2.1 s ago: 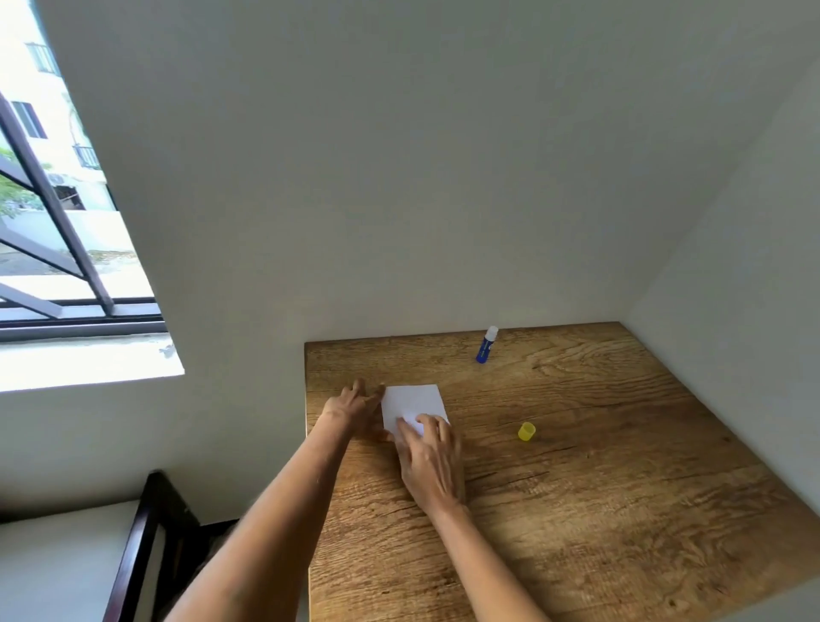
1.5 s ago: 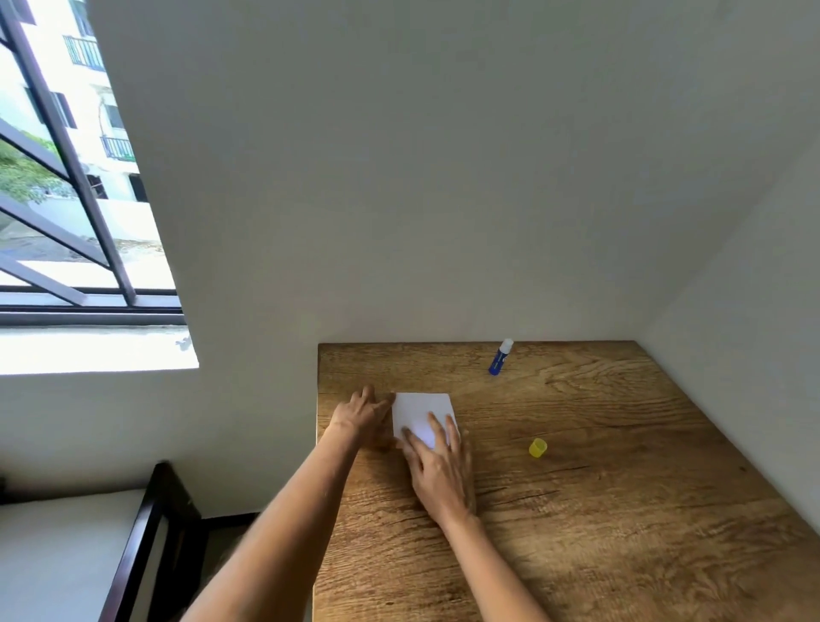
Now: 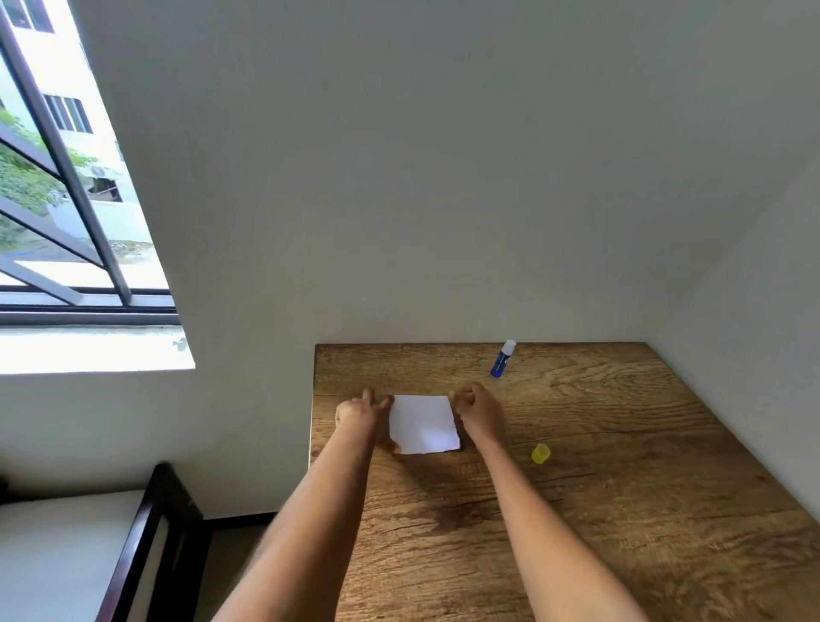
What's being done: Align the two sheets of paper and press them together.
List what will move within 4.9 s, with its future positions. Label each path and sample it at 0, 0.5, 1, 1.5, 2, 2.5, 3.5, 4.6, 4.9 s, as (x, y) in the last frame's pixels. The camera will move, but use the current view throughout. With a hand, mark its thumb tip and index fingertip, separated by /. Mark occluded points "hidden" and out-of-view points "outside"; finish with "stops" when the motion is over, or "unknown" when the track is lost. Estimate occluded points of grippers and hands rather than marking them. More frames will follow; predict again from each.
white paper sheets stuck together: (424, 423) (424, 423) (424, 423) (424, 423) (421, 423) (446, 383) (476, 383) (480, 383) (467, 379)
left hand: (397, 452)/(389, 391) (398, 452)/(387, 390) (384, 440)/(389, 393) (389, 445)/(389, 393) (399, 446)/(379, 400) (429, 414)/(420, 414) (457, 370)/(451, 376) (443, 352)/(458, 370) (449, 359)/(447, 366)
right hand: (453, 390)/(456, 392) (446, 430)/(476, 438) (381, 446)/(388, 418) (405, 450)/(425, 418) (438, 431)/(455, 437) (468, 391)/(467, 399) (491, 371)/(490, 405) (498, 338)/(512, 376) (476, 355)/(477, 370)

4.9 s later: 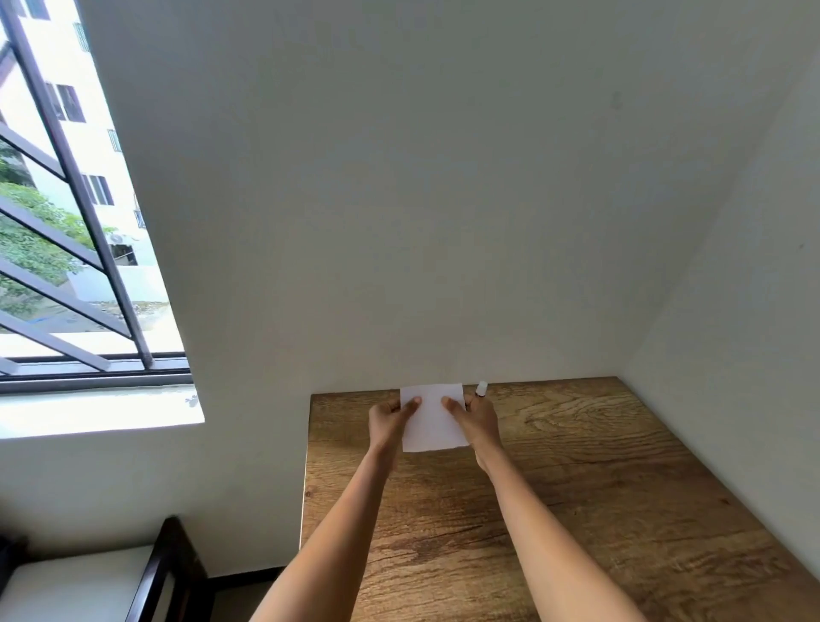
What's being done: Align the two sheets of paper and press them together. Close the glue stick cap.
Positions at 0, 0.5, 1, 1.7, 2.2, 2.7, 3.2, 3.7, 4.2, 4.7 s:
white paper sheets stuck together: (433, 417) (428, 407) (431, 414) (422, 402) (426, 416) (439, 438) (548, 428) (553, 416) stops
left hand: (420, 400)/(420, 407) (414, 416)/(412, 412) (415, 432)/(412, 430) (406, 423)/(406, 427) (403, 414)/(408, 424) (412, 417)/(412, 425) (518, 425)/(513, 419) (534, 413)/(523, 401) (498, 411)/(501, 422) (472, 405)/(462, 391)
right hand: (443, 396)/(445, 409) (450, 399)/(444, 414) (451, 406)/(451, 427) (458, 414)/(454, 431) (450, 414)/(458, 444) (468, 439)/(475, 462) (576, 436)/(576, 446) (579, 416)/(581, 425) (499, 414)/(503, 391) (477, 401)/(474, 397)

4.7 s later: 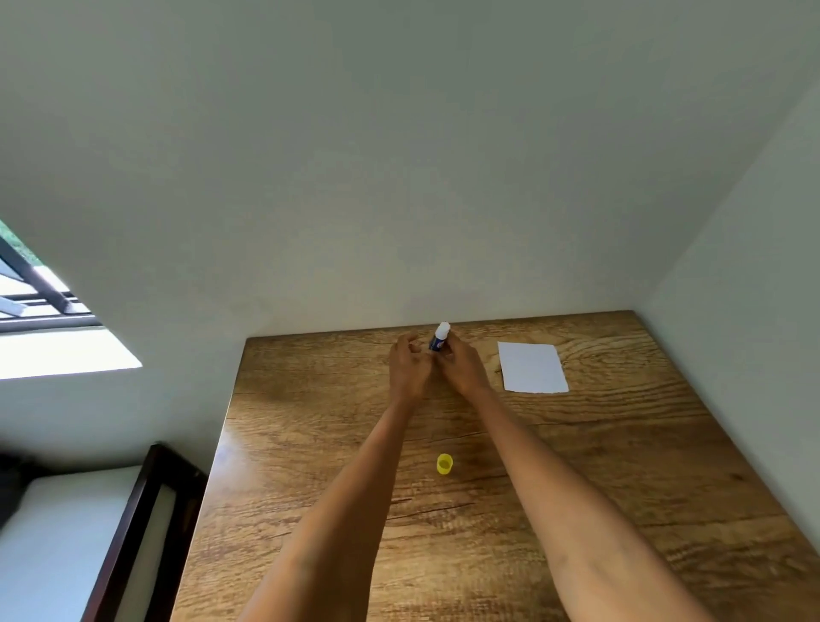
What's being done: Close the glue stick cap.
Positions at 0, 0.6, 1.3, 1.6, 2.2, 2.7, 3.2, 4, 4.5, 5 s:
blue glue stick: (438, 339) (351, 326) (331, 316) (345, 289) (350, 281) (354, 281) (336, 286) (342, 287) (352, 292) (377, 292)
left hand: (426, 354)/(417, 337) (357, 324)/(367, 320) (333, 319)/(350, 316) (349, 291)/(355, 291) (359, 282)/(361, 281) (359, 285)/(367, 283) (337, 288)/(353, 285) (346, 292)/(352, 281) (356, 299)/(365, 288) (379, 302)/(383, 290)
right hand: (434, 349)/(433, 343) (348, 360)/(343, 370) (310, 343)/(306, 360) (338, 317)/(353, 319) (337, 308)/(359, 315) (338, 307)/(363, 313) (329, 317)/(329, 314) (330, 311)/(362, 308) (339, 315)/(365, 309) (366, 313)/(392, 309)

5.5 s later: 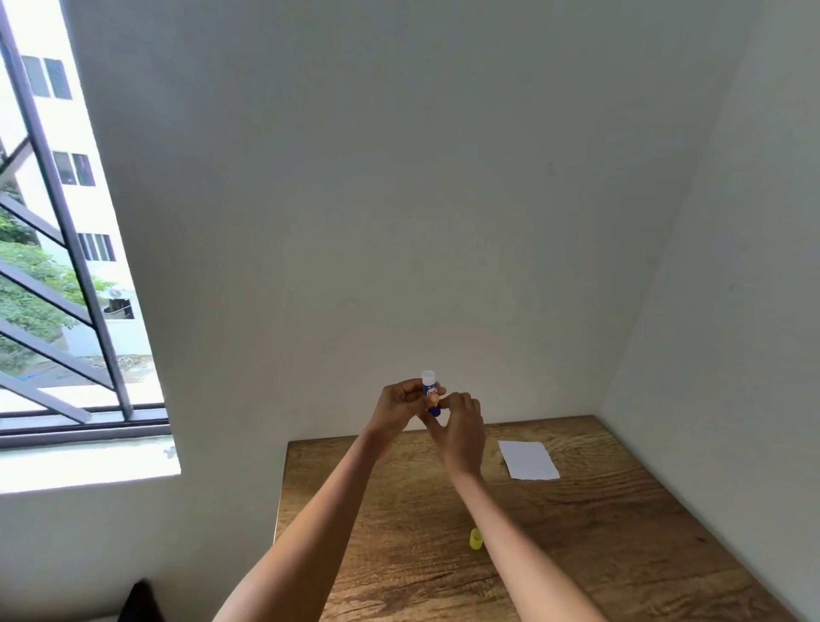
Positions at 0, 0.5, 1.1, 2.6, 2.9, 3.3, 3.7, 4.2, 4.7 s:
blue glue stick: (432, 394) (424, 388) (421, 417) (433, 470) (435, 485) (446, 495) (427, 512) (438, 520) (446, 479)
yellow glue stick cap: (475, 539) (475, 539) (475, 539) (475, 539) (475, 539) (475, 539) (475, 539) (485, 534) (468, 454)
left hand: (436, 397)/(440, 389) (428, 391)/(431, 382) (426, 424)/(431, 414) (439, 478)/(440, 473) (442, 498)/(444, 487) (447, 515)/(450, 495) (436, 521)/(432, 513) (443, 531)/(438, 524) (451, 486)/(447, 477)
right hand: (419, 409)/(435, 406) (413, 407)/(427, 408) (412, 437)/(427, 431) (422, 491)/(441, 493) (427, 507)/(428, 491) (432, 508)/(445, 504) (495, 552)/(501, 522) (474, 536)/(481, 533) (468, 449)/(472, 445)

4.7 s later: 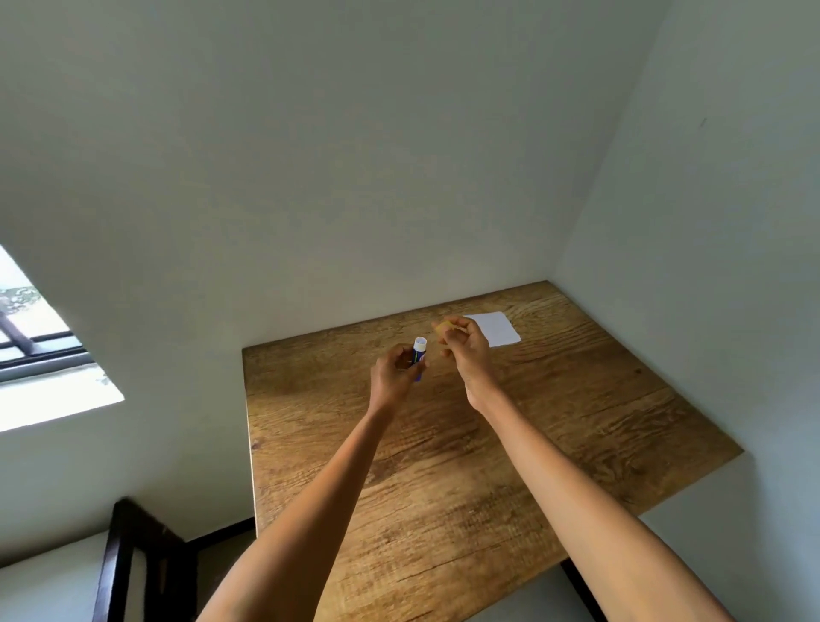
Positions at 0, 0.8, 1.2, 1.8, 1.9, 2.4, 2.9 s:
blue glue stick: (419, 357) (409, 306) (415, 300) (454, 285) (460, 282) (448, 306) (441, 316)
yellow glue stick cap: (443, 330) (410, 275) (416, 269) (461, 255) (468, 253) (455, 286) (448, 301)
left hand: (425, 363)/(420, 355) (421, 301)/(417, 296) (421, 301)/(417, 307) (462, 275)/(460, 266) (467, 272)/(463, 261) (456, 301)/(448, 297) (448, 320)/(442, 311)
right hand: (440, 325)/(443, 321) (409, 275)/(411, 266) (407, 273)/(420, 264) (466, 274)/(455, 250) (472, 270)/(462, 248) (483, 298)/(471, 283) (454, 326)/(441, 308)

